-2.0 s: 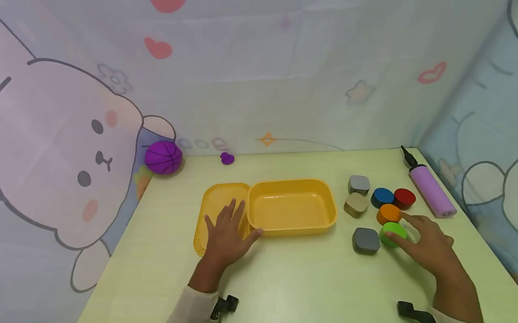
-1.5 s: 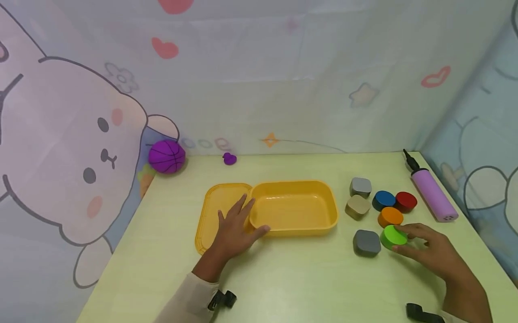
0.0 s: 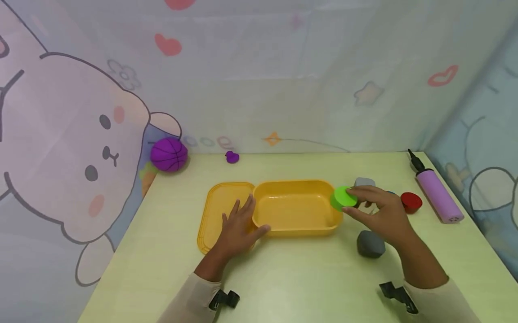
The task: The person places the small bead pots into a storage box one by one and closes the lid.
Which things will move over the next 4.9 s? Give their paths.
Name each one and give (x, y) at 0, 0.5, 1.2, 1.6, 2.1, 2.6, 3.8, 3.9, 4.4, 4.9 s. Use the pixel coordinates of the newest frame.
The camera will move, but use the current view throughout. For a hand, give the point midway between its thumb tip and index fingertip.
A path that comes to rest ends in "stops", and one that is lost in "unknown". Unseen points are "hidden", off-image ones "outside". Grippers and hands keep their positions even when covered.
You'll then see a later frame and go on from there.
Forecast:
green round bead pot: (343, 198) (296, 193) (276, 195) (275, 199) (267, 200) stops
right hand: (339, 199) (292, 193) (273, 194) (272, 197) (269, 200) (274, 195) (331, 196) (339, 195) (371, 198) (387, 203)

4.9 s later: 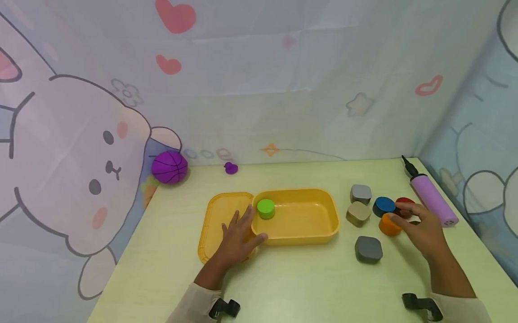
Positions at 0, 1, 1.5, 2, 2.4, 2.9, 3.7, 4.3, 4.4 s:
orange round bead pot: (390, 224) (391, 224) (391, 224) (389, 210) (364, 204) (337, 202) (307, 205) (286, 208) (283, 210)
right hand: (382, 208) (382, 219) (383, 217) (381, 208) (358, 202) (332, 201) (302, 203) (282, 209) (279, 211)

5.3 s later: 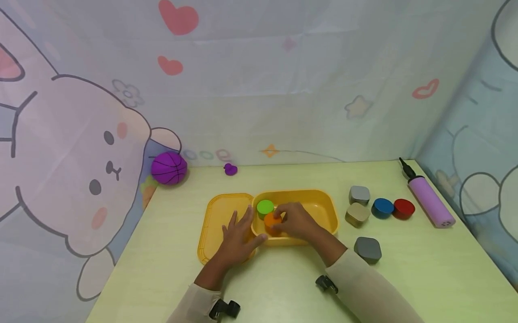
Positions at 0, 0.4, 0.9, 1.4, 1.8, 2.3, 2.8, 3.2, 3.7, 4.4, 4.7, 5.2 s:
right hand: (270, 221) (270, 226) (276, 218) (290, 211) (305, 205) (333, 204) (352, 203) (364, 202) (376, 202) (387, 202) stops

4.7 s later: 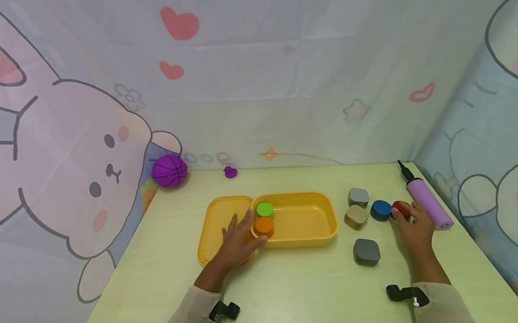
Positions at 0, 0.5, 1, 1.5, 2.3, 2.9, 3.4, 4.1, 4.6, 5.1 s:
red round bead pot: (401, 210) (402, 210) (403, 207) (404, 201) (367, 194) (329, 195) (310, 199) (293, 202) (285, 207) (287, 212)
right hand: (388, 203) (389, 205) (392, 202) (390, 197) (360, 193) (325, 194) (306, 198) (290, 201) (283, 206) (283, 210)

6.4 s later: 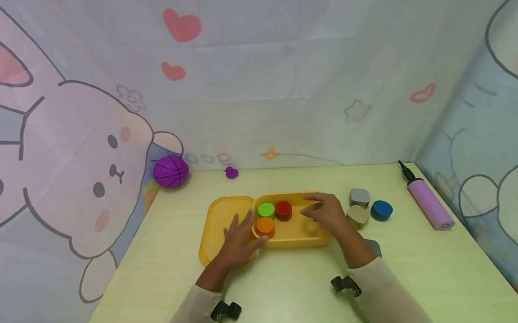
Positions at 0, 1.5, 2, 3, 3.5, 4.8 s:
blue round bead pot: (381, 210) (381, 210) (381, 210) (379, 208) (379, 208) (380, 197)
right hand: (298, 202) (357, 201) (366, 198) (369, 203) (368, 204) (372, 194)

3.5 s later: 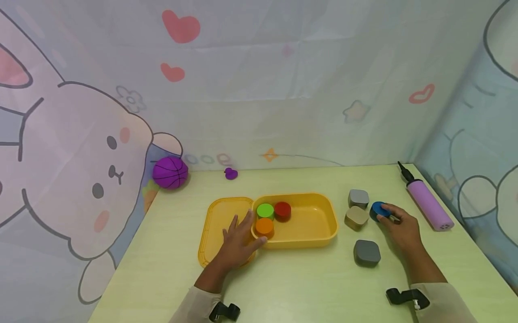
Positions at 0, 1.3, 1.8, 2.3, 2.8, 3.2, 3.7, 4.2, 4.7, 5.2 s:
blue round bead pot: (380, 211) (381, 200) (361, 197) (341, 198) (319, 203) (303, 209) (292, 218) (290, 225) (287, 226) (283, 226)
right hand: (370, 207) (373, 197) (355, 194) (335, 194) (316, 202) (302, 207) (291, 215) (287, 222) stops

